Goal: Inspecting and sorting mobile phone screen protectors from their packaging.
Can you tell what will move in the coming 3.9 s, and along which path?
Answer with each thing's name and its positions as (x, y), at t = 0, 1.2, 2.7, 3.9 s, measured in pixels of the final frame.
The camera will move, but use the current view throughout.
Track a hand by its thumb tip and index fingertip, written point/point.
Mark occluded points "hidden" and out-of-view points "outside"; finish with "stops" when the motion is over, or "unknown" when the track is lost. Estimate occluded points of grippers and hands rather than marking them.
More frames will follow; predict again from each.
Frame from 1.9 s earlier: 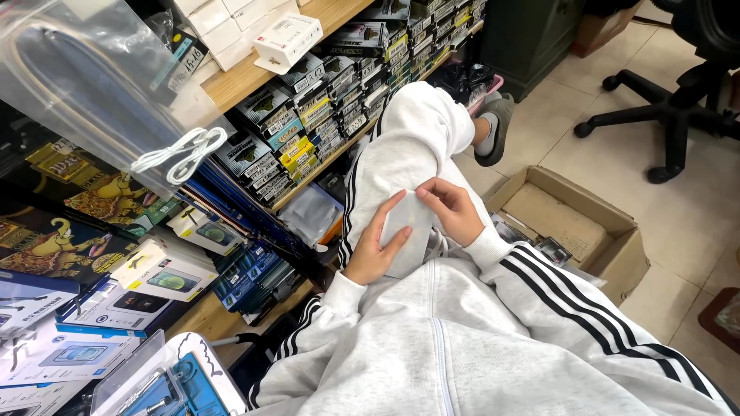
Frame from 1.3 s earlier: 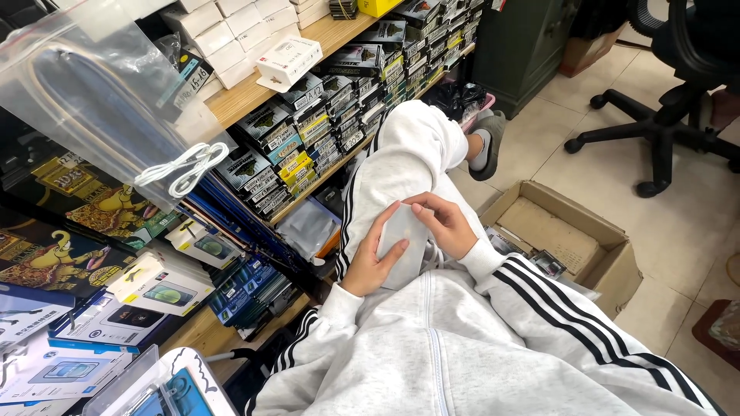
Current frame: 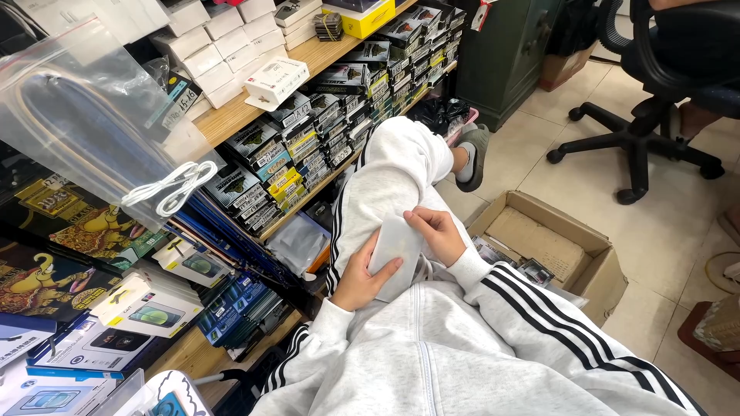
black and gold screen protector: hidden (415, 203) (409, 214) (405, 215)
left hand: (398, 263)/(389, 226) (397, 256)/(395, 256) (395, 247)/(394, 256) (392, 248)/(393, 253)
right hand: (408, 215)/(409, 232) (411, 205)/(412, 219) (411, 204)/(424, 176) (414, 204)/(414, 165)

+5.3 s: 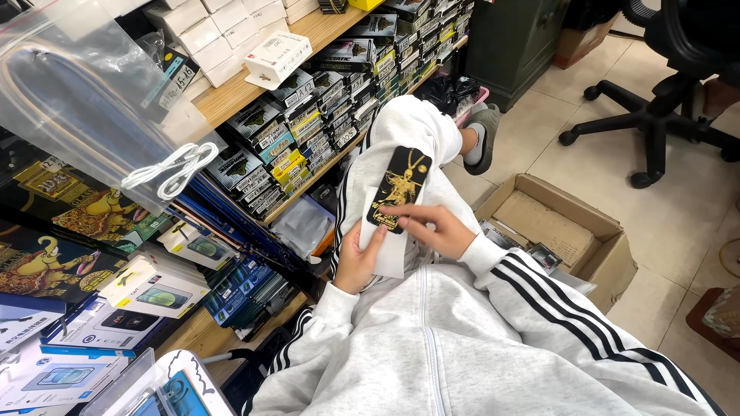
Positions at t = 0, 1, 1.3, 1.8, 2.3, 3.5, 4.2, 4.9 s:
right hand: (401, 218)/(383, 207) (406, 217)/(389, 206) (404, 229)/(392, 227) (423, 193)/(426, 152) (417, 203)/(405, 189) (422, 199)/(424, 155) (401, 232)/(384, 215) (405, 219)/(392, 190)

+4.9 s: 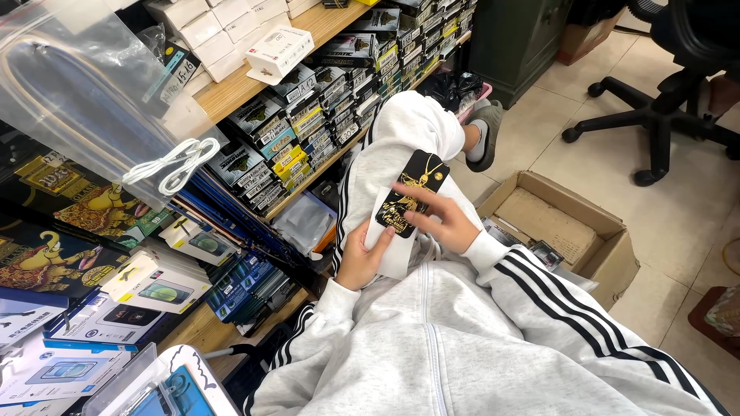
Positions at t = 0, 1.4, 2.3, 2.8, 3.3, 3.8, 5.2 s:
black and gold screen protector: (412, 193) (405, 185) (400, 185) (404, 189) (398, 184) stops
left hand: (399, 229)/(398, 236) (391, 225)/(393, 227) (390, 223)/(394, 224) (392, 226)/(393, 229) (387, 221)/(390, 222) (390, 224)/(392, 227) (385, 219)/(386, 225)
right hand: (408, 215)/(395, 185) (401, 226)/(383, 209) (400, 228)/(383, 216) (419, 189)/(423, 146) (402, 222)/(386, 215) (430, 184)/(427, 148) (428, 187)/(424, 154)

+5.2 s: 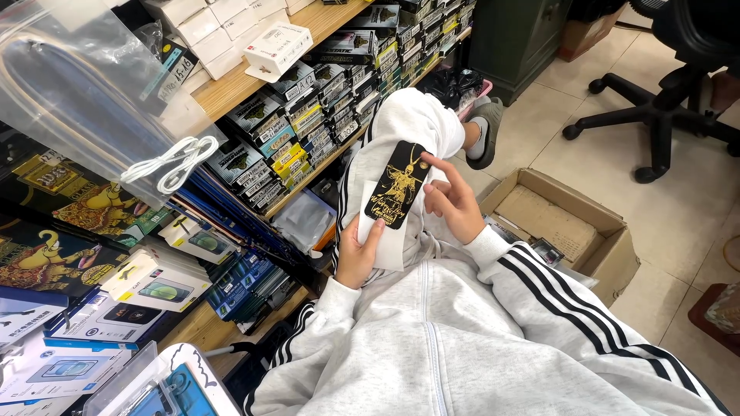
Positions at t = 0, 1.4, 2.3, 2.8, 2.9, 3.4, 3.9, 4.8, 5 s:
black and gold screen protector: (398, 185) (409, 193) (412, 195) (411, 192) (412, 192) (406, 193) (406, 188) (410, 185) (408, 193)
right hand: (429, 186)/(425, 153) (425, 189)/(429, 146) (413, 201)/(406, 169) (400, 222)/(385, 202) (398, 227)/(381, 211) (422, 189)/(422, 151) (402, 228)/(387, 218) (419, 195)/(413, 184) (416, 199)/(408, 190)

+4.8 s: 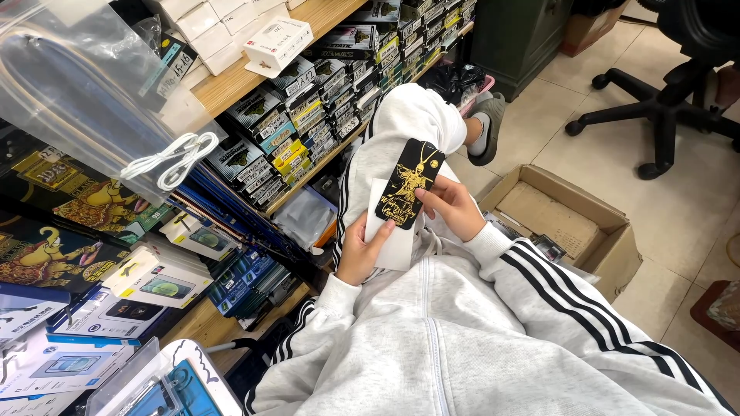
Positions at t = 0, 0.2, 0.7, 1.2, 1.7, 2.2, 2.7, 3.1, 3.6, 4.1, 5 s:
black and gold screen protector: (409, 184) (407, 192) (443, 154) (429, 165) (419, 179) (416, 181) (406, 187) (416, 174) hidden hidden hidden
translucent white sleeve: (392, 236) (391, 243) (397, 235) (396, 234) (398, 235) (398, 236) (397, 234) (401, 222) (398, 224) (400, 222) (402, 213)
stack of white sleeves: (583, 275) (583, 275) (583, 275) (583, 275) (583, 275) (583, 275) (583, 275) (583, 275) (583, 275) (573, 268) (567, 264)
left hand: (395, 223)/(394, 222) (384, 214)/(387, 225) (390, 216)/(396, 226) (388, 215)/(394, 227) (391, 216)/(396, 225) (394, 216)/(395, 230) (390, 215)/(397, 221) (392, 218)/(396, 210) stops
right hand: (418, 193)/(413, 183) (415, 197)/(408, 188) (448, 167)/(447, 159) (438, 176)/(435, 168) (422, 190)/(419, 190) (426, 185)/(436, 145) (414, 199)/(417, 159) (424, 183)/(429, 155) (416, 192)/(411, 180) (480, 153)/(471, 147) (563, 272)/(582, 280)

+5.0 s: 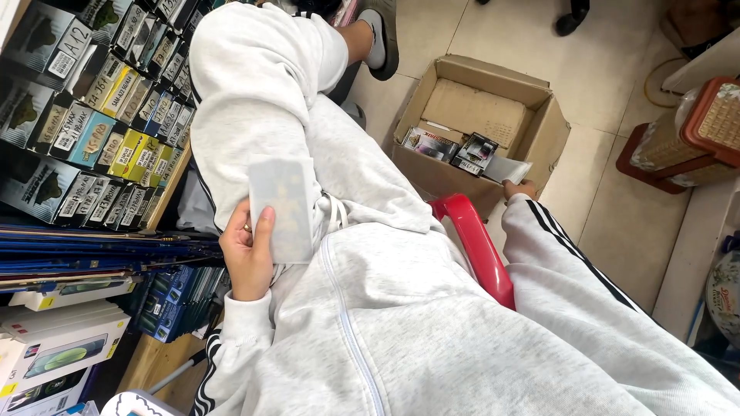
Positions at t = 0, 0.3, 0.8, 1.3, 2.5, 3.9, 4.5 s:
translucent white sleeve: (282, 210) (285, 209) (281, 208) (283, 213) (274, 250) (249, 233) (248, 236)
stack of white sleeves: (506, 170) (509, 170) (506, 166) (551, 95) (243, 246) (225, 224) (223, 239)
left hand: (265, 210)/(269, 204) (269, 208)/(272, 204) (265, 206)/(268, 203) (261, 219)/(263, 193) (239, 240)/(278, 217) (228, 228)/(258, 177) (236, 236)/(231, 179)
right hand: (503, 181)/(523, 182) (503, 178)/(519, 179) (504, 173)/(518, 172) (567, 112)/(577, 105) (244, 242)/(227, 227) (464, 163)/(469, 155) (471, 162)/(471, 156)

